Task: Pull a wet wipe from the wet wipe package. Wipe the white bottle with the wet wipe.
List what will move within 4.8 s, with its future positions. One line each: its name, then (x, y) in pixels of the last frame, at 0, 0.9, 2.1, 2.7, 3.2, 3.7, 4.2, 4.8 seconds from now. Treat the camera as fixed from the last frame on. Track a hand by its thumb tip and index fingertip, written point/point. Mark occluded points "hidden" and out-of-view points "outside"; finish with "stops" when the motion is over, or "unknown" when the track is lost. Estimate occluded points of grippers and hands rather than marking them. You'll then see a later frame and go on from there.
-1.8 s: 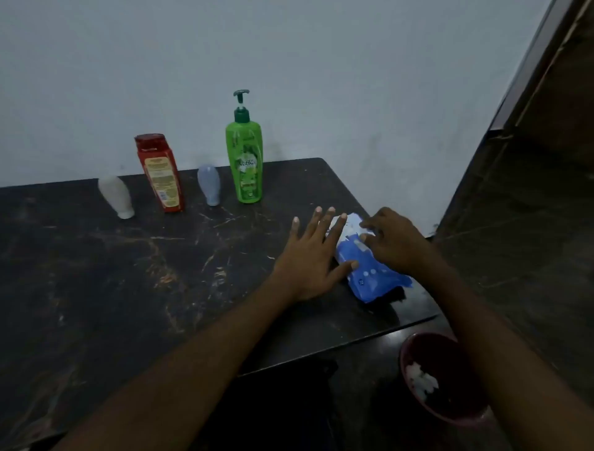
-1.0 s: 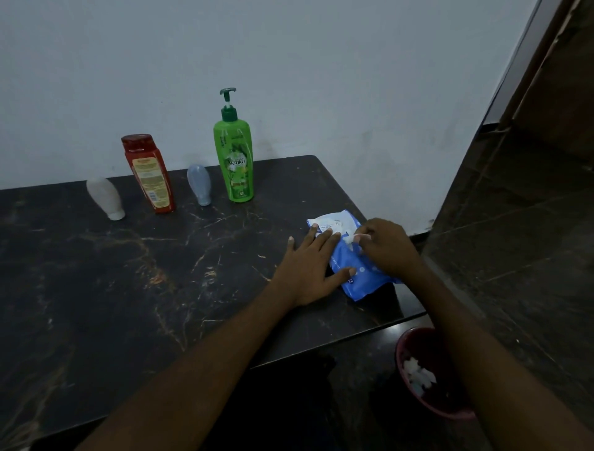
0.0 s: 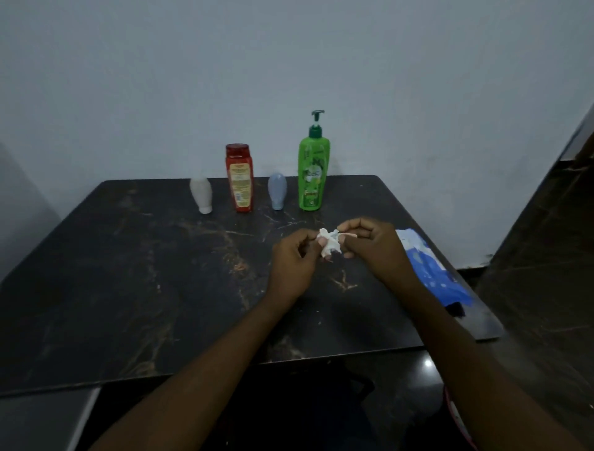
white wet wipe: (330, 242) (242, 230) (254, 232) (306, 279) (305, 283) (282, 295) (281, 297) (301, 285)
small white bottle: (201, 194) (201, 194) (212, 206) (278, 280) stops
left hand: (322, 236)/(326, 238) (210, 226)/(208, 223) (220, 225)/(197, 191) (272, 299)/(268, 270) (272, 295)/(266, 278) stops
right hand: (344, 238)/(340, 233) (241, 229)/(242, 221) (254, 230)/(251, 226) (309, 276)/(310, 266) (306, 277)/(310, 269) (285, 290)/(280, 286) (282, 291)/(276, 284) (304, 281)/(302, 279)

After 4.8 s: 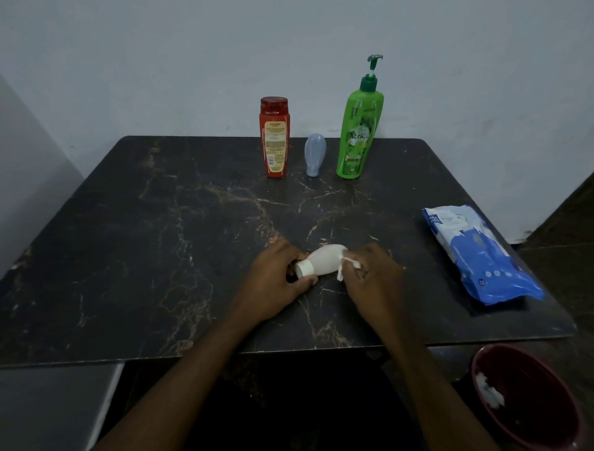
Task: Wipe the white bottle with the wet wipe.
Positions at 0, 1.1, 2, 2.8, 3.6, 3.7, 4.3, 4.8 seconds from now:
white wet wipe: (345, 265) (328, 277) (328, 282) (324, 271) (355, 267) (351, 266) (340, 265) (328, 273)
right hand: (349, 261)/(346, 259) (332, 273)/(326, 266) (330, 274)/(324, 265) (333, 266)/(323, 256) (363, 257)/(358, 255) (358, 255)/(354, 251) (343, 259)/(336, 244) (335, 269)/(325, 253)

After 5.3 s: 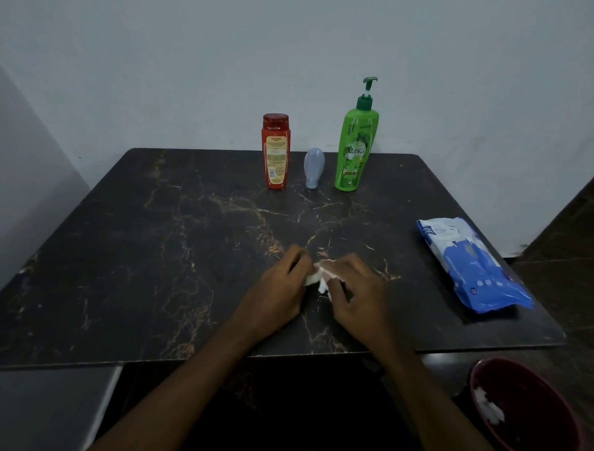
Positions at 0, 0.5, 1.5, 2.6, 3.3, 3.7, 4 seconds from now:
white wet wipe: (326, 278) (348, 275) (339, 278) (353, 276) (330, 280) (335, 278) (336, 280)
right hand: (333, 275)/(324, 261) (355, 263)/(344, 262) (345, 270)/(339, 261) (359, 267)/(352, 272) (339, 274)/(334, 266) stops

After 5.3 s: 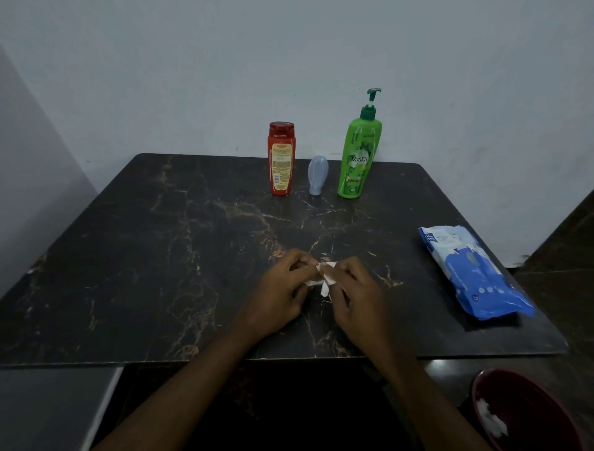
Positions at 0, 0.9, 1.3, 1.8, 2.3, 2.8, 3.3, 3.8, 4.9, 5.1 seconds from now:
white wet wipe: (327, 279) (356, 272) (360, 271) (328, 273) (329, 274) (334, 255) (341, 257) (346, 271) (353, 288) (342, 289)
small white bottle: (319, 275) (333, 272) (329, 263) (322, 250) (323, 252) (325, 272) (326, 269) (325, 271) (313, 280) (313, 280)
left hand: (307, 283)/(324, 272) (304, 284)/(320, 274) (309, 276)/(310, 259) (310, 275)/(297, 260) (311, 277)/(300, 264) (308, 283)/(311, 267) (311, 279)/(308, 263) (312, 277)/(311, 257) (323, 280)/(326, 265) (326, 290)/(320, 271)
right hand: (335, 280)/(323, 263) (361, 265)/(355, 258) (359, 262)/(354, 260) (330, 265)/(326, 261) (330, 265)/(330, 260) (333, 254)/(332, 248) (339, 252)/(337, 246) (345, 261)/(342, 255) (353, 281)/(350, 270) (349, 283)/(342, 274)

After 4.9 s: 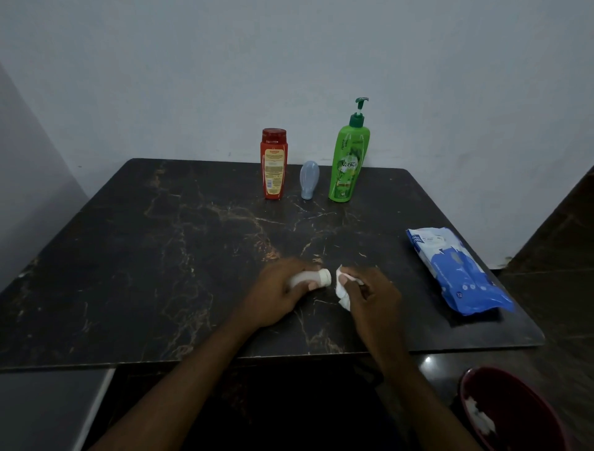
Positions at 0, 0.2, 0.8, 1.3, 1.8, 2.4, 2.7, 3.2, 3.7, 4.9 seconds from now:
white wet wipe: (344, 287) (334, 288) (326, 287) (325, 282) (327, 274) (323, 279) (323, 288) (326, 290) (342, 278) (338, 296)
small white bottle: (306, 280) (305, 281) (305, 282) (310, 280) (315, 279) (311, 281) (309, 287) (311, 286) (316, 293) (302, 282)
left hand: (315, 280)/(318, 265) (319, 289)/(312, 271) (317, 289)/(307, 280) (313, 288)/(307, 280) (307, 294)/(314, 279) (317, 290)/(309, 277) (320, 295)/(305, 283) (317, 295)/(316, 279) (310, 299)/(311, 285) (309, 292)/(306, 288)
right hand: (344, 281)/(342, 270) (341, 283)/(334, 274) (331, 285)/(325, 285) (328, 281)/(320, 272) (326, 279)/(324, 257) (329, 276)/(320, 267) (328, 289)/(324, 280) (331, 298)/(325, 282) (336, 272)/(333, 280) (331, 281)/(328, 271)

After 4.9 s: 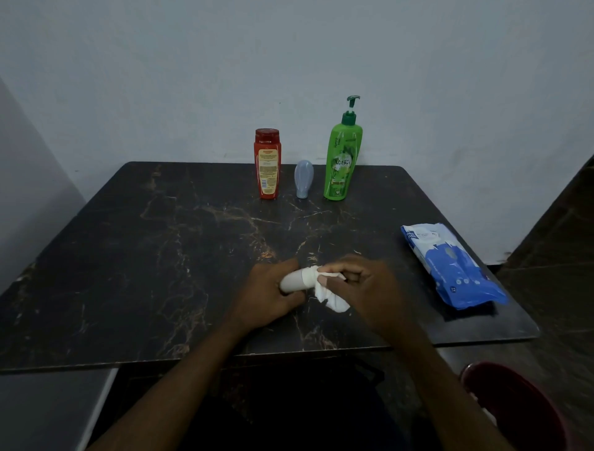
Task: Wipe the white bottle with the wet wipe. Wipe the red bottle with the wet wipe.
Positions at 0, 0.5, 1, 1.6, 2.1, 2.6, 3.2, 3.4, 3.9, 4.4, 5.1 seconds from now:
white wet wipe: (330, 293) (336, 296) (337, 292) (328, 283) (328, 290) (329, 279) (293, 248) (288, 234) (277, 213) stops
small white bottle: (296, 280) (298, 281) (297, 281) (294, 277) (295, 279) (299, 276) (248, 224) (228, 201) (229, 176) (233, 176) (235, 178)
left hand: (303, 289)/(299, 285) (302, 290)/(301, 286) (304, 289)/(303, 286) (303, 286)/(299, 283) (303, 287)/(299, 284) (316, 288)/(296, 275) (242, 228)/(234, 211) (222, 201)/(218, 185) (226, 173)/(222, 162) (228, 175)/(228, 163) (243, 164)/(230, 128)
right hand: (323, 277)/(321, 268) (325, 282)/(322, 277) (325, 278)/(323, 276) (319, 267)/(316, 263) (316, 271)/(318, 273) (330, 265)/(328, 263) (295, 238)/(292, 236) (289, 226)/(287, 223) (280, 207)/(274, 204) stops

